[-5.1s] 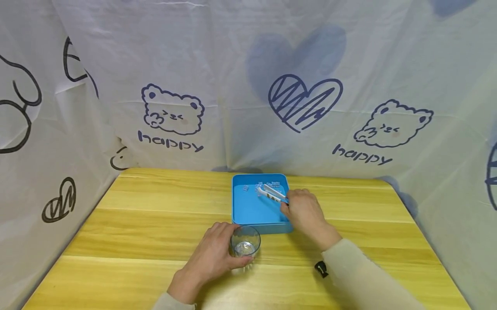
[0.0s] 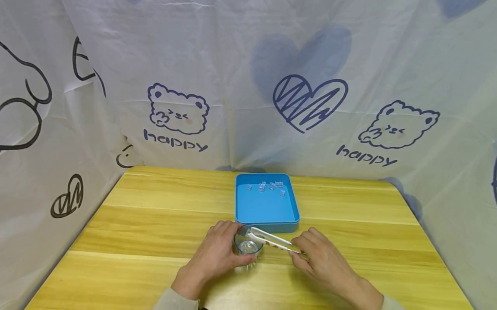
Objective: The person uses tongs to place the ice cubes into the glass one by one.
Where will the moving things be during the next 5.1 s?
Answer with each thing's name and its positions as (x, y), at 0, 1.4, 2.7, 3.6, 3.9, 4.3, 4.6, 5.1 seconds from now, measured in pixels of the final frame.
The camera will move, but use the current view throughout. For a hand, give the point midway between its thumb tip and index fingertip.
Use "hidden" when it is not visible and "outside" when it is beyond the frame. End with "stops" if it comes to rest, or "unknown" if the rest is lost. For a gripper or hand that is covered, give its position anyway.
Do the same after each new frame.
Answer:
white tongs: (275, 242) (276, 242) (290, 201) (292, 200) (292, 200) (293, 196) (291, 190) (286, 190)
clear ice cube: (248, 232) (248, 248) stops
right hand: (287, 244) (286, 245) (298, 208) (299, 206) (300, 207) (300, 204) (299, 199) (294, 195)

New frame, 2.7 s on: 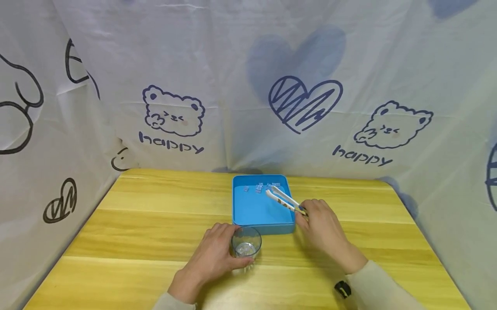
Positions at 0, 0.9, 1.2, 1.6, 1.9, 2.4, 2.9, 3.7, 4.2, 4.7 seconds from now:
white tongs: (287, 201) (289, 201) (289, 201) (290, 197) (288, 191) (283, 191) (280, 191) (278, 192) stops
right hand: (295, 208) (296, 207) (297, 208) (297, 205) (296, 199) (291, 196) (287, 195) (285, 197) stops

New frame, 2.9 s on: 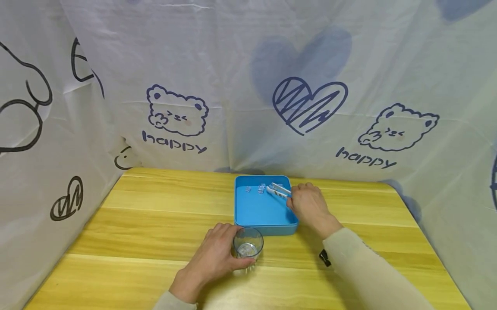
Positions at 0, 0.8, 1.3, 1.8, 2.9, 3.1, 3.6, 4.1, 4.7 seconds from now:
white tongs: (283, 192) (280, 193) (279, 194) (281, 195) (286, 204) (288, 208) (283, 222) (276, 238) (273, 243)
clear ice cube: (270, 187) (268, 188) (267, 189) (267, 190) (270, 197) (271, 199) (262, 212) (251, 229) (248, 234)
right hand: (290, 197) (288, 198) (286, 199) (289, 201) (296, 210) (297, 214) (295, 228) (288, 243) (286, 248)

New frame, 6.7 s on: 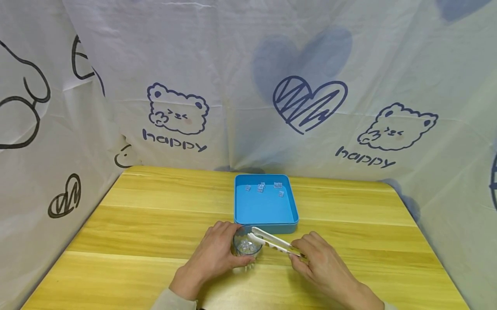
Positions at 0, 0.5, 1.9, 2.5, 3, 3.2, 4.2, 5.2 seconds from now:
white tongs: (276, 242) (282, 228) (289, 193) (285, 193) (283, 200) (283, 201) (286, 202) (287, 203)
right hand: (286, 246) (293, 233) (296, 201) (292, 201) (291, 205) (291, 207) (293, 209) (296, 213)

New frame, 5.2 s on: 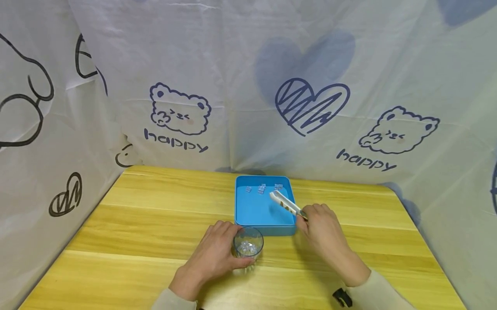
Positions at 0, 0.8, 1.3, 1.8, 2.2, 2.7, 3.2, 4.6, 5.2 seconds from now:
white tongs: (288, 205) (275, 241) (271, 246) (271, 247) (272, 247) (271, 248) (272, 248) (277, 239) (286, 207)
clear ice cube: (273, 195) (253, 230) (249, 236) (249, 236) (249, 237) (248, 238) (247, 250) hidden hidden
right hand: (297, 215) (288, 248) (284, 253) (284, 254) (285, 254) (284, 255) (284, 254) (288, 245) (295, 214)

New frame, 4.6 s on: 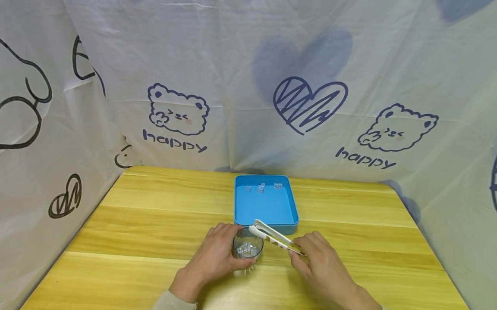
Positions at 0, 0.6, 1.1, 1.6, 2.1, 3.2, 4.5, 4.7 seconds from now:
white tongs: (276, 239) (286, 206) (284, 194) (276, 190) (274, 191) (273, 195) (276, 198) (278, 201)
right hand: (288, 244) (295, 213) (292, 199) (285, 196) (282, 195) (280, 198) (286, 205) (287, 206)

